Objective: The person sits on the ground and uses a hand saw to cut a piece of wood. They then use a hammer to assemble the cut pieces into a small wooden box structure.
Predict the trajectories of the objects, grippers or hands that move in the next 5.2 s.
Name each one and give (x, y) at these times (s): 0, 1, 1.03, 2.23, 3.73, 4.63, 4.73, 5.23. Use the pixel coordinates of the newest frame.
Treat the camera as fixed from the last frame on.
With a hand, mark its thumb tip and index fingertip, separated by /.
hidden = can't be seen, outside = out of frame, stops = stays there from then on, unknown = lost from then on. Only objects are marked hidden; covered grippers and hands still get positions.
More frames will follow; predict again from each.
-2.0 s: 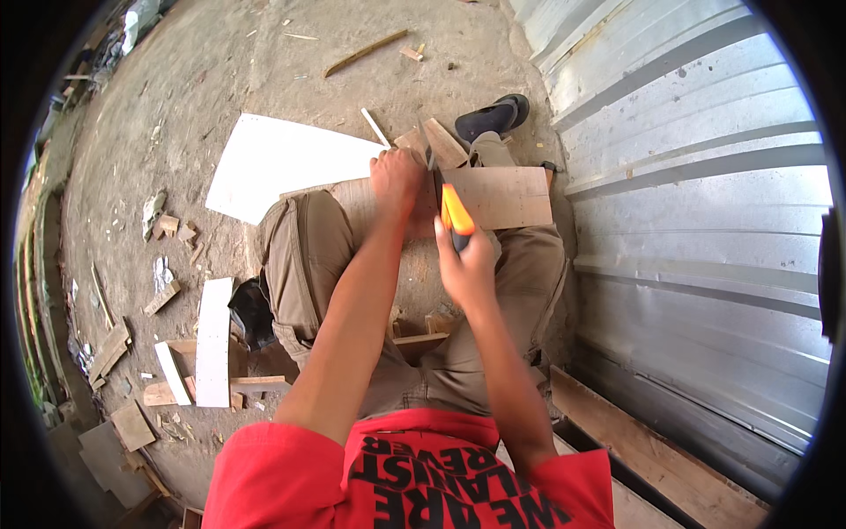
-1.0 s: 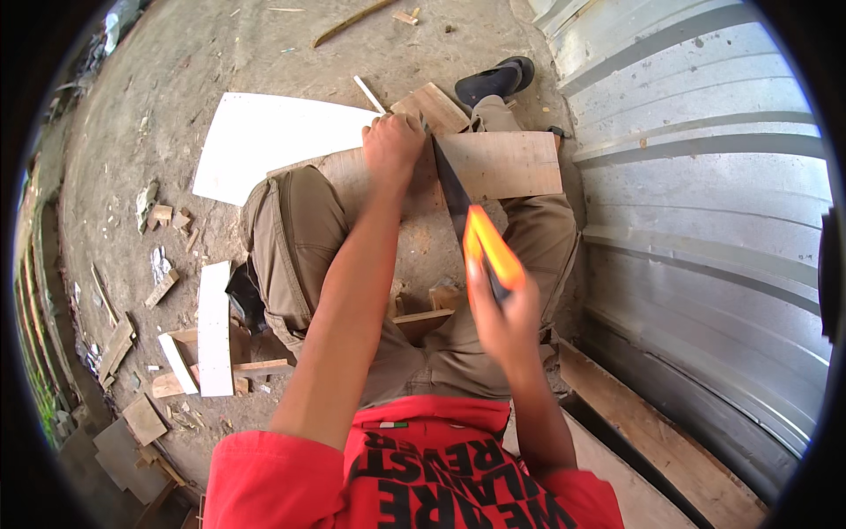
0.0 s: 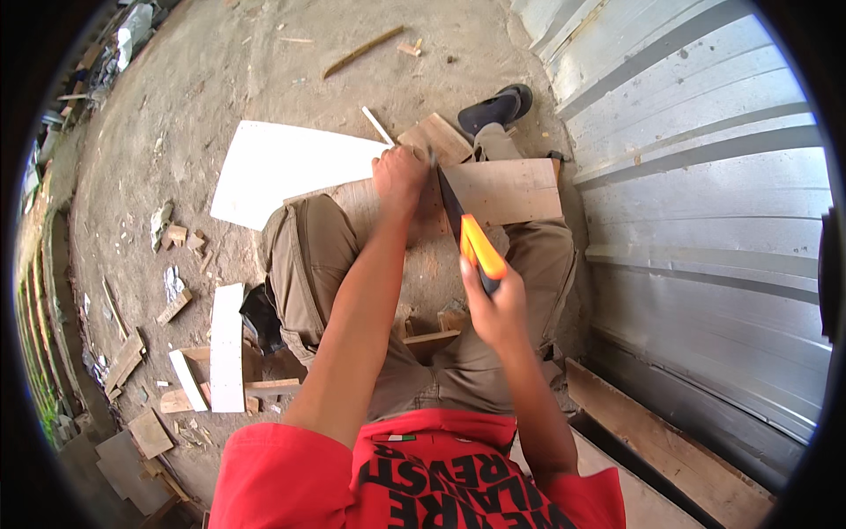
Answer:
hand saw with orange handle: (463, 220) (460, 210) (454, 183) (493, 306) (455, 180) (463, 222) (482, 284) (450, 180)
right hand: (460, 262)/(467, 266) (468, 252)/(471, 271) (458, 219)/(465, 242) (496, 360)/(499, 370) (457, 218)/(464, 245) (464, 268)/(471, 287) (483, 340)/(488, 356) (446, 220)/(455, 243)

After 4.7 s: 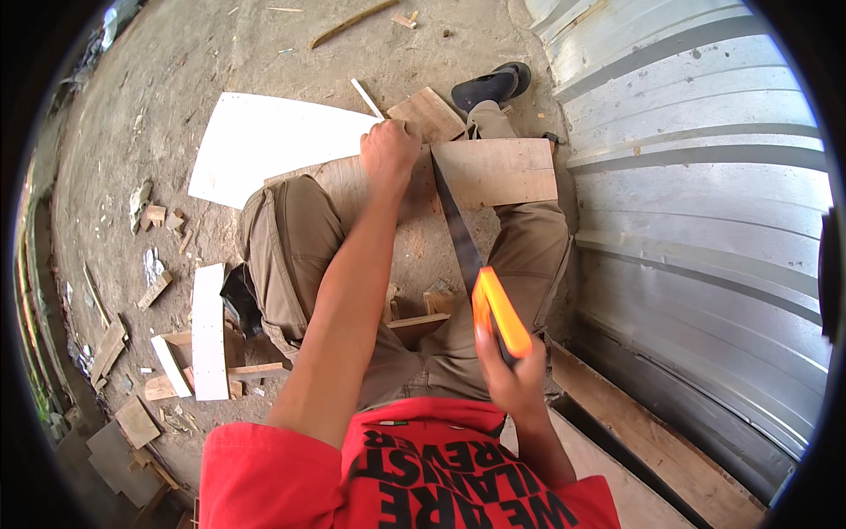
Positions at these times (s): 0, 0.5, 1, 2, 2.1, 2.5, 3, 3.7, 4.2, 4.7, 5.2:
hand saw with orange handle: (477, 270) (445, 158) (446, 158) (445, 168) (438, 188) (494, 173) (508, 165) (498, 172) (498, 170) (500, 172) (476, 178)
long brown plywood board: (416, 179) (423, 173) (424, 170) (421, 172) (418, 171) (425, 170) (427, 173) (423, 170) (433, 163) (435, 164) (427, 169)
left hand: (407, 126)/(400, 138) (408, 126)/(402, 135) (406, 126)/(398, 134) (411, 128)/(403, 135) (411, 127)/(402, 133) (432, 157)/(420, 137) (442, 194)/(441, 171) (400, 133)/(390, 118) (424, 144)/(416, 133) (430, 147)/(413, 135) (420, 141)/(409, 134)
right hand: (477, 330)/(482, 345) (440, 199)/(448, 224) (438, 197)/(447, 218) (435, 212)/(440, 225) (429, 229)/(436, 240) (469, 220)/(471, 230) (483, 214)/(481, 219) (478, 215)/(473, 226) (464, 214)/(462, 229) (465, 214)/(461, 232) (464, 229)/(455, 246)

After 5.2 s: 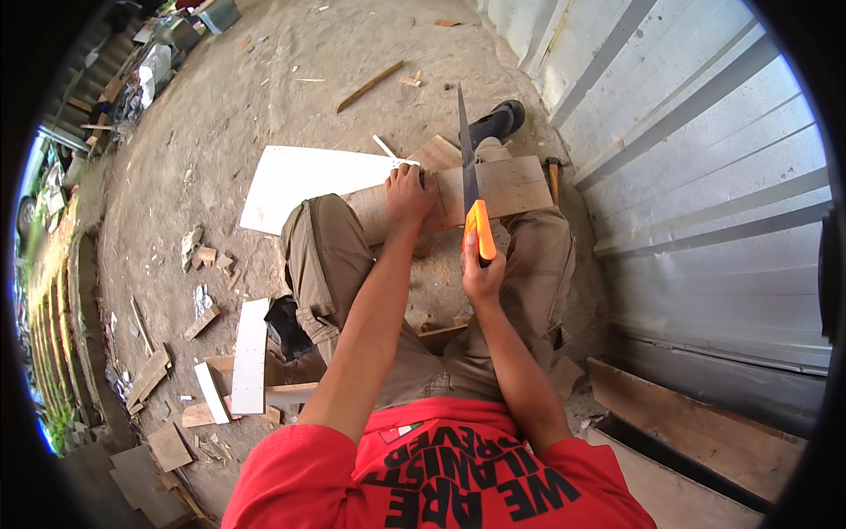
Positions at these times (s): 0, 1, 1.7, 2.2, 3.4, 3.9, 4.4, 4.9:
hand saw with orange handle: (472, 192) (462, 254) (459, 241) (454, 220) (464, 244) (467, 259) (470, 277) (471, 258)
right hand: (468, 236)/(464, 254) (462, 306)/(465, 319) (461, 295)/(465, 308) (458, 276)/(463, 291) (475, 297)/(476, 308) (474, 316)/(477, 321) (471, 336)/(476, 343) (481, 312)/(483, 321)

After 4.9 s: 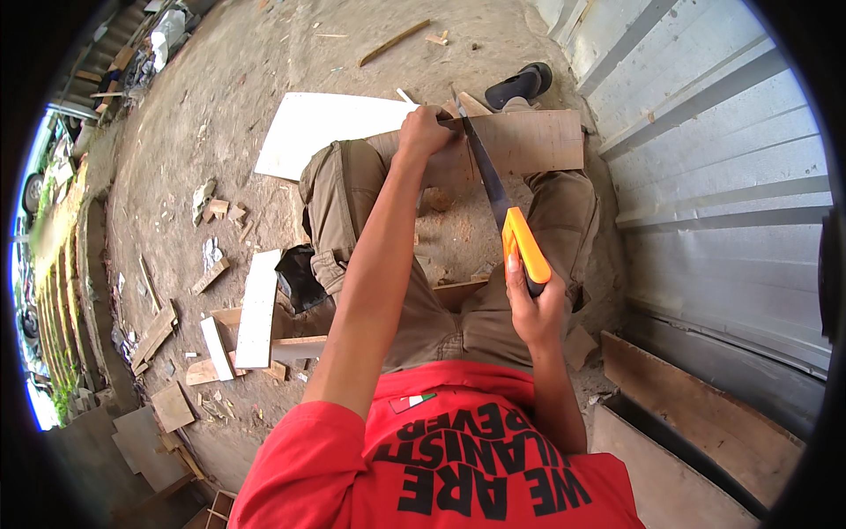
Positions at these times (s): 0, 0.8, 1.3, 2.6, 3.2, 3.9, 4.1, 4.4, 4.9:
hand saw with orange handle: (501, 204) (494, 195) (492, 201) (510, 216) (522, 251) (529, 256) (484, 169) (470, 126) (493, 162)
right hand: (509, 261)/(509, 272) (500, 247)/(503, 251) (491, 249)/(493, 256) (515, 259)/(520, 278) (531, 306)/(537, 325) (539, 321)/(547, 341) (492, 206)/(499, 223) (469, 154)/(478, 174) (505, 190)/(505, 210)

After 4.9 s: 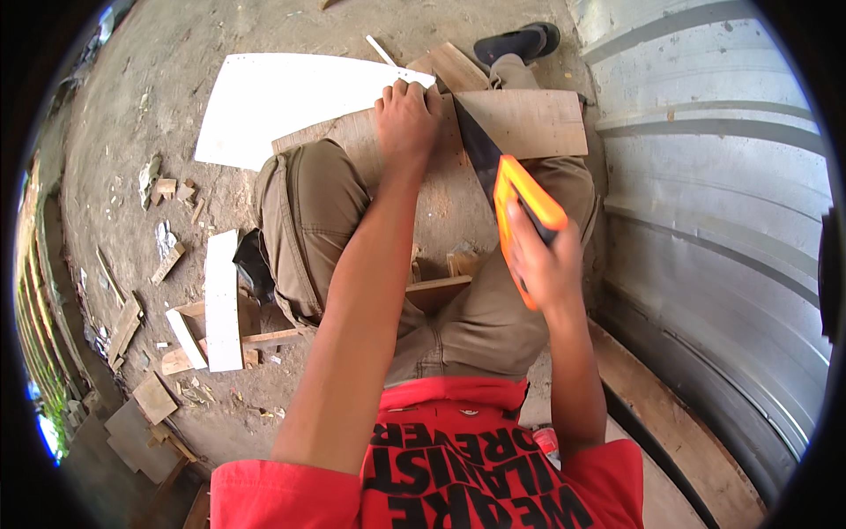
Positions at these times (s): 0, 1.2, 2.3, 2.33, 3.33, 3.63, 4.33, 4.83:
hand saw with orange handle: (498, 168) (530, 268) (461, 88) (460, 90) (503, 209) (504, 205) (520, 269) (478, 148)
right hand: (511, 209)/(507, 230) (537, 336)/(538, 339) (459, 116)/(473, 133) (458, 117)/(471, 135) (506, 274)/(511, 280) (507, 274)/(509, 276) (525, 349)/(527, 350) (479, 206)/(485, 217)

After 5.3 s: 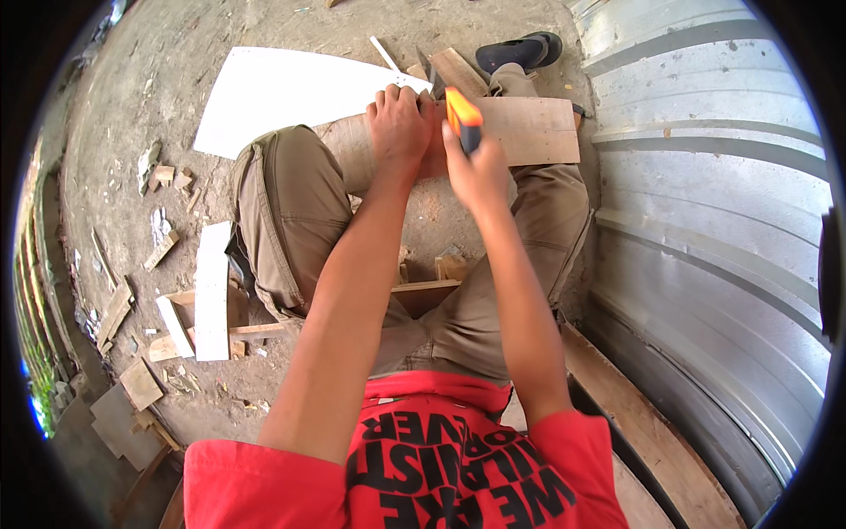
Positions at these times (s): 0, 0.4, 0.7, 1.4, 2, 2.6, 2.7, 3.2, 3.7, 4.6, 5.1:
hand saw with orange handle: (449, 98) (478, 194) (490, 219) (493, 274) (497, 290) (462, 144) (486, 228) (442, 86) (540, 145) (529, 135) (524, 132)
left hand: (425, 96)/(411, 101) (417, 96)/(404, 100) (415, 95)/(402, 99) (421, 99)/(407, 103) (420, 96)/(407, 102) (419, 97)/(407, 101) (421, 98)/(407, 103) (416, 90)/(405, 97) (442, 106)/(416, 96) (447, 131)/(416, 87) (459, 151)/(424, 96)
right hand: (442, 129)/(459, 153) (477, 260)/(482, 269) (494, 284)/(499, 282) (490, 344)/(496, 343) (494, 361)/(498, 360) (461, 200)/(466, 213) (484, 296)/(488, 306) (437, 116)/(449, 138) (503, 206)/(506, 212) (503, 183)/(497, 187) (499, 178)/(491, 182)

